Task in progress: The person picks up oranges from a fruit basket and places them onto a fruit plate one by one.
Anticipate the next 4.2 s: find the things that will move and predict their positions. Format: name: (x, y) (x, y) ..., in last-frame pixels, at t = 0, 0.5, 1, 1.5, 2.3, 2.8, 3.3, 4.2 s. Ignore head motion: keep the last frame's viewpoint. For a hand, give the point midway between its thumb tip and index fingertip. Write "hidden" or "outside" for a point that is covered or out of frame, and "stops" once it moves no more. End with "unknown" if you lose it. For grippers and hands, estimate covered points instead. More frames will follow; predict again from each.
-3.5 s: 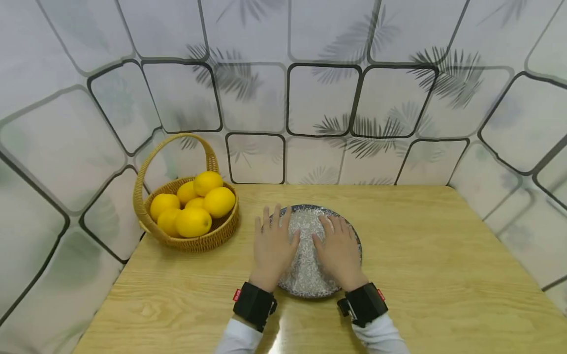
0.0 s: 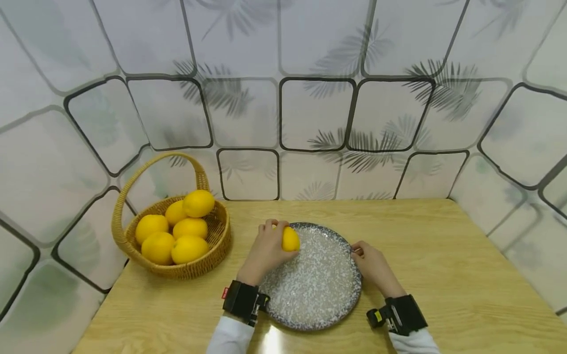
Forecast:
wicker basket with handle: (175, 236) (175, 236) (175, 236) (175, 237) (180, 236) (198, 241) (203, 243) (203, 242)
yellow orange: (284, 239) (280, 241) (286, 251) stops
yellow orange: (198, 204) (198, 204) (198, 204) (198, 204) (206, 204) (222, 207) (226, 210) (227, 207)
yellow orange: (189, 250) (189, 250) (189, 250) (189, 250) (195, 250) (212, 256) (217, 258) (219, 259)
yellow orange: (190, 230) (190, 230) (190, 230) (190, 230) (197, 230) (214, 235) (217, 237) (218, 236)
yellow orange: (158, 248) (158, 248) (158, 248) (158, 248) (166, 248) (183, 253) stops
left hand: (293, 237) (289, 238) (254, 219) (230, 223) (232, 229) (251, 234) (256, 235) (235, 203)

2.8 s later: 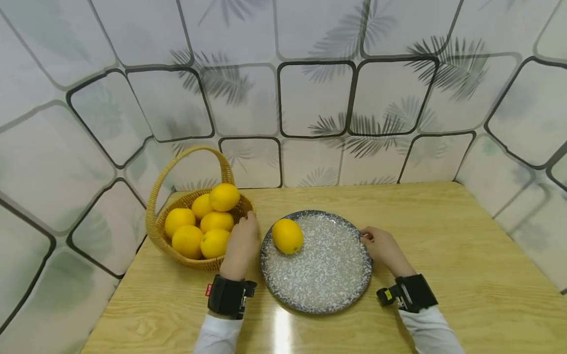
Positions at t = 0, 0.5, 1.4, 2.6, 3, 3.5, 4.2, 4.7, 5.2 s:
yellow orange: (224, 197) (228, 199) (229, 196) (238, 202) (264, 200) (313, 216) (316, 228) stops
left hand: (254, 222) (258, 223) (237, 192) (247, 201) (272, 198) (320, 215) (327, 226) stops

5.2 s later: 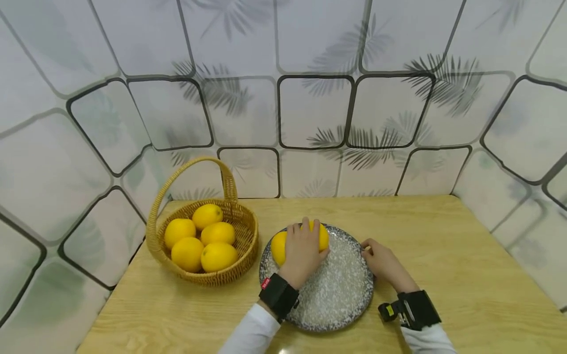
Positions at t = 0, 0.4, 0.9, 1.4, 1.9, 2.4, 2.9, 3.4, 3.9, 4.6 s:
yellow orange: (219, 257) (219, 257) (219, 257) (220, 257) (221, 257) (221, 257) (220, 256) (220, 255) (221, 237) (250, 245)
left hand: (322, 236) (322, 233) (295, 225) (233, 226) (228, 248) (231, 248) (228, 247) (227, 247) (228, 236) (257, 238)

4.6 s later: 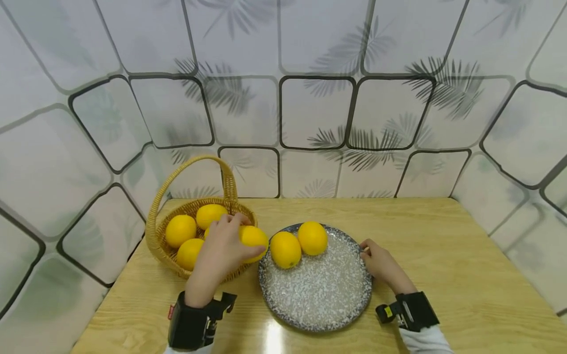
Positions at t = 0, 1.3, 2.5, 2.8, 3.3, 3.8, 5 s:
yellow orange: (250, 244) (288, 264) (279, 261) stops
left hand: (257, 237) (299, 259) (289, 254) (286, 248) (259, 223) (231, 221) (236, 226)

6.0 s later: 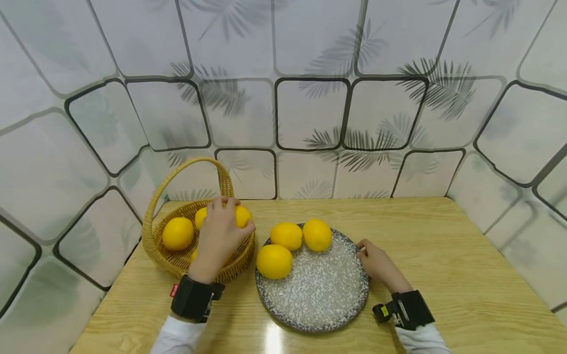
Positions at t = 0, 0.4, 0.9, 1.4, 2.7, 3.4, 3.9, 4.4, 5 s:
yellow orange: (235, 217) (252, 219) (277, 232) (302, 249) (311, 261) stops
left hand: (245, 214) (262, 215) (290, 229) (313, 247) (327, 263) (326, 263) (326, 263) (326, 262) (300, 235)

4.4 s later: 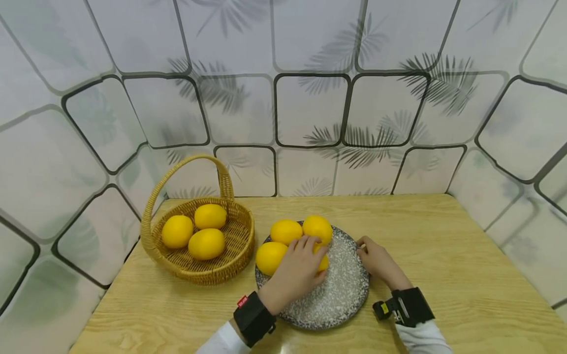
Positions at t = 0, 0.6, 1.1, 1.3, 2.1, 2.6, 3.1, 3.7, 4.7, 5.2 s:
yellow orange: (206, 244) (206, 244) (206, 244) (206, 244) (207, 241) (207, 242) (208, 241) (210, 241) (219, 228) (233, 224)
left hand: (327, 260) (300, 233) (261, 221) (247, 221) (220, 232) (220, 234) (221, 236) (223, 236) (232, 222) (246, 220)

